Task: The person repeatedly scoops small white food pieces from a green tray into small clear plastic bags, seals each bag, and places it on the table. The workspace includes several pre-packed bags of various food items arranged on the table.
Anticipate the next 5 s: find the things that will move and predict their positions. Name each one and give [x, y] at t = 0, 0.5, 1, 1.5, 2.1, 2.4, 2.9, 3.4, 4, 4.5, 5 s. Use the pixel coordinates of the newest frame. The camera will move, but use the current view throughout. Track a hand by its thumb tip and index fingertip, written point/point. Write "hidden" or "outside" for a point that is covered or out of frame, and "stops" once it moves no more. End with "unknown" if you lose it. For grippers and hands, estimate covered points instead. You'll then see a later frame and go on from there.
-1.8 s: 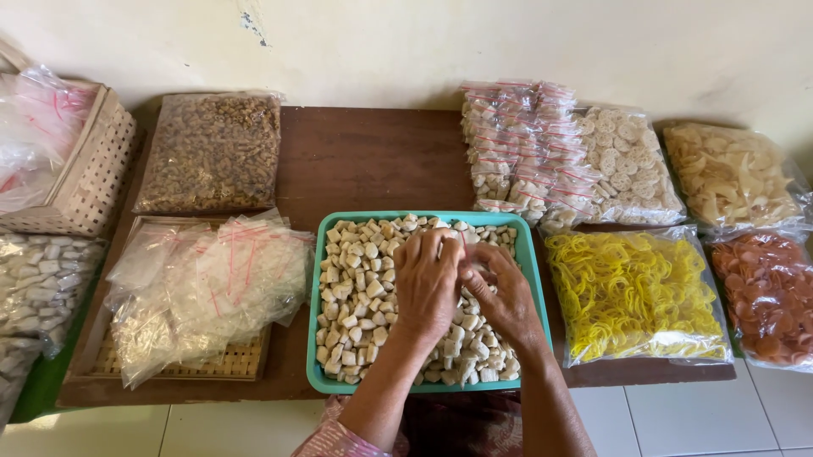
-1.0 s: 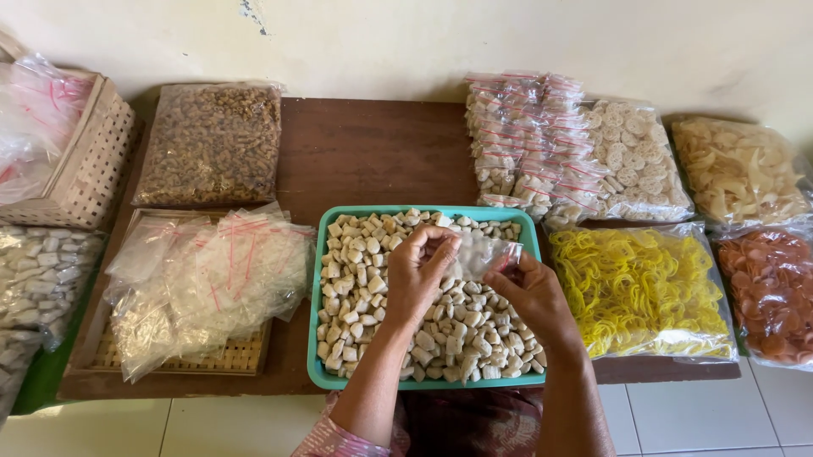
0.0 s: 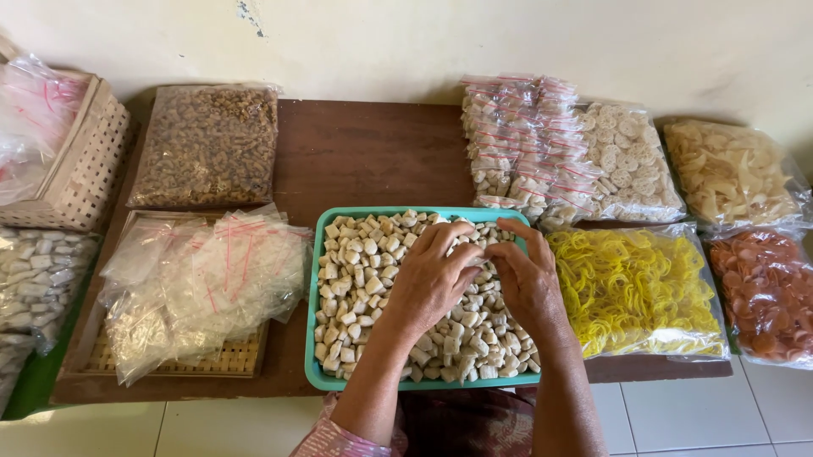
small clear zip bag with red seal line: [484, 253] [498, 263] [465, 233] [472, 237] [481, 248] [476, 241] [446, 213] [464, 232] [478, 243] [474, 242] [445, 220]
left hand: [474, 267]/[478, 253] [479, 277]/[486, 274] [451, 246]/[457, 246] [457, 251]/[463, 251] [468, 268]/[478, 262] [461, 259]/[473, 256] [436, 230]/[440, 228] [447, 243]/[455, 242] [459, 266]/[471, 261] [464, 263]/[472, 260] [431, 232]/[438, 228]
right hand: [492, 253]/[485, 254] [501, 251]/[494, 251] [495, 282]/[491, 270] [488, 280]/[484, 270] [490, 256]/[485, 243] [499, 256]/[485, 236] [433, 295]/[432, 277] [492, 263]/[485, 246] [493, 253]/[484, 235] [514, 254]/[482, 251] [454, 241]/[451, 242]

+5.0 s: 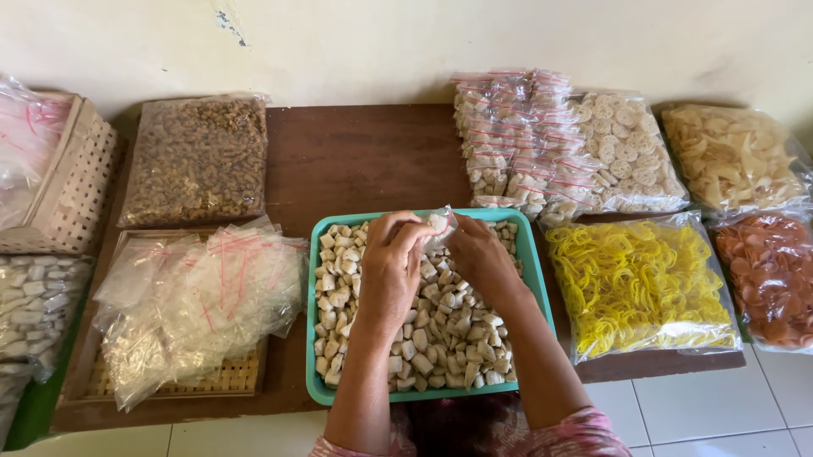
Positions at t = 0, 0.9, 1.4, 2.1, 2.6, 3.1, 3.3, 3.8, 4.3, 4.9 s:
small clear zip bag with red seal line: [438, 226] [472, 246] [471, 245] [473, 248] [468, 248] [445, 231] [445, 232] [474, 248] [474, 248] [468, 271]
left hand: [424, 238]/[432, 235] [461, 270]/[472, 268] [453, 260]/[465, 260] [456, 265]/[466, 266] [459, 262]/[466, 258] [439, 242]/[446, 241] [438, 243]/[445, 243] [461, 269]/[469, 267] [463, 266]/[473, 267] [466, 265]/[474, 264]
right hand: [450, 245]/[448, 245] [482, 249]/[482, 236] [528, 250]/[494, 228] [500, 251]/[503, 240] [509, 257]/[469, 247] [433, 283]/[432, 274] [443, 289]/[438, 275] [490, 252]/[497, 234] [490, 252]/[480, 231] [482, 268]/[478, 254]

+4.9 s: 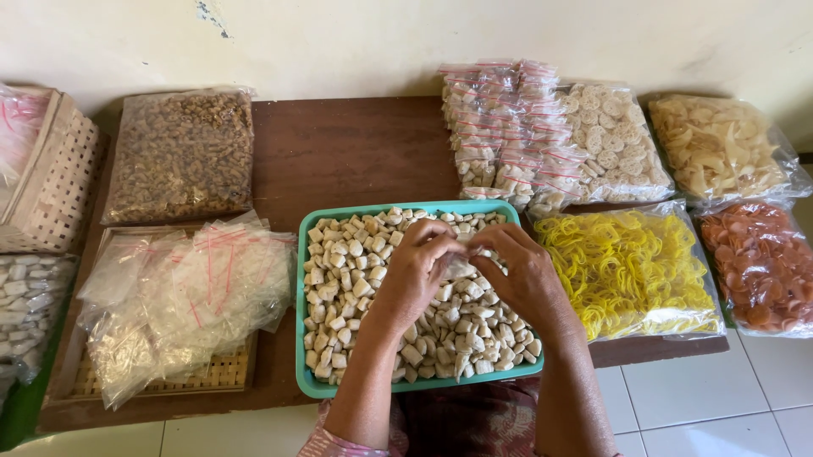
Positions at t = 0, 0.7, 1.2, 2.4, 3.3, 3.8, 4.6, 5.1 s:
small clear zip bag with red seal line: [457, 260] [455, 253] [463, 260] [464, 256] [443, 242] [447, 244] [457, 256] [450, 250]
left hand: [455, 255]/[463, 253] [472, 278]/[457, 265] [466, 277]/[466, 261] [460, 283]/[467, 254] [459, 265]/[449, 238] [455, 262]/[451, 238] [471, 282]/[467, 263] [461, 273]/[461, 246]
right hand: [471, 258]/[467, 244] [480, 258]/[473, 249] [487, 256]/[477, 249] [492, 258]/[482, 252] [478, 265]/[468, 248] [464, 278]/[469, 270] [486, 252]/[476, 248] [492, 242]/[472, 225]

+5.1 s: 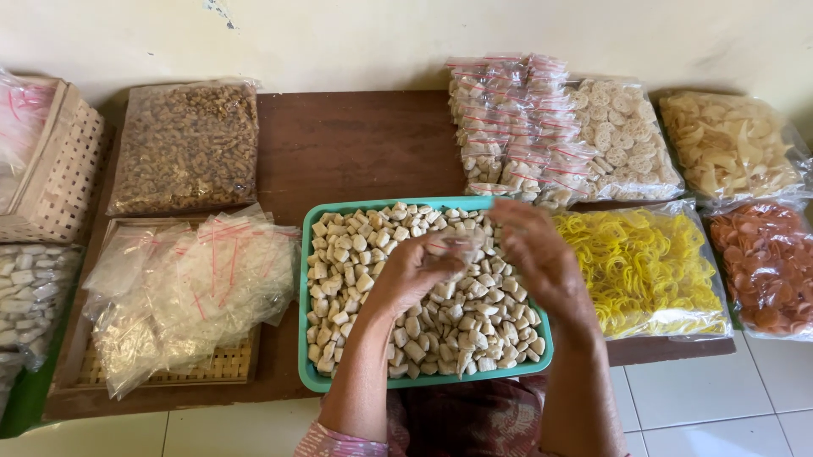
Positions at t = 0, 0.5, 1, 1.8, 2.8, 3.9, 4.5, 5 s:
small clear zip bag with red seal line: [456, 248] [443, 241] [454, 255] [456, 261] [461, 266] [492, 174] stops
left hand: [466, 271]/[467, 244] [454, 260]/[448, 236] [468, 275]/[467, 256] [462, 277]/[465, 255] [466, 246]/[466, 242] [431, 225]/[443, 220] stops
right hand: [499, 240]/[479, 222] [471, 251]/[473, 246] [476, 242]/[482, 230] [475, 255]/[464, 249] [470, 245]/[473, 234] [516, 171]/[518, 164] [509, 167]/[498, 158] [500, 169]/[495, 167]

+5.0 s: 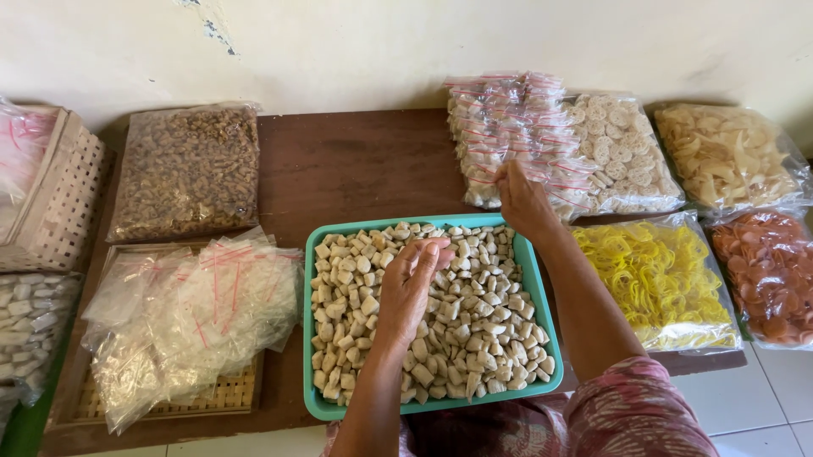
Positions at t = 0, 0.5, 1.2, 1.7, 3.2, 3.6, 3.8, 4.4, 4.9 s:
small clear zip bag with red seal line: hidden hidden hidden hidden hidden [226, 266] [228, 267] [236, 279] [343, 279]
left hand: [433, 244]/[449, 241] [434, 246]/[450, 241] [438, 246]/[453, 244] [436, 247]/[451, 243] [238, 295]/[223, 278] [236, 283]/[230, 284] [243, 282]/[235, 284] [258, 289]/[249, 285] [328, 304]/[332, 292]
right hand: [499, 183]/[494, 181] [505, 188]/[496, 171] [451, 216]/[462, 208] [518, 209]/[521, 210] [490, 274]/[483, 262] [488, 277]/[480, 265] [490, 278]/[481, 265] [445, 288]/[436, 273] [373, 299]/[374, 273]

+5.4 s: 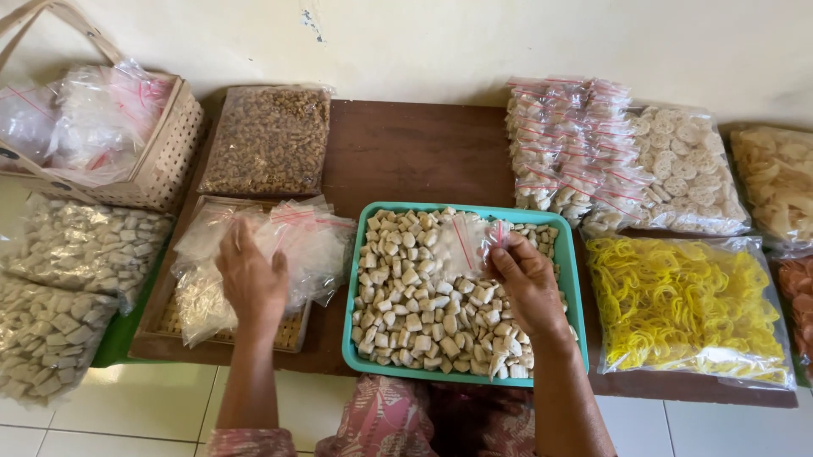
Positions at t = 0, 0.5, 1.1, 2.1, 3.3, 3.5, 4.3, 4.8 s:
small clear zip bag with red seal line: [480, 245] [477, 252] [494, 256] [487, 256] [504, 257] [519, 254] [518, 256] [527, 262]
small clear zip bag with red seal line: [456, 249] [442, 284] [264, 245] [289, 261] stops
left hand: [280, 254]/[243, 221] [441, 250]/[441, 242] [266, 251]/[254, 230] [501, 262]/[483, 257] [491, 250]/[490, 245] [486, 254]/[492, 247] [506, 260]/[517, 246] [513, 278]/[520, 276]
right hand: [498, 253]/[491, 243] [497, 257]/[491, 246] [526, 255]/[529, 232] [521, 259]/[513, 237] [522, 286]/[509, 266] [527, 279]/[523, 257] [534, 254]/[521, 253] [537, 251]/[527, 247]

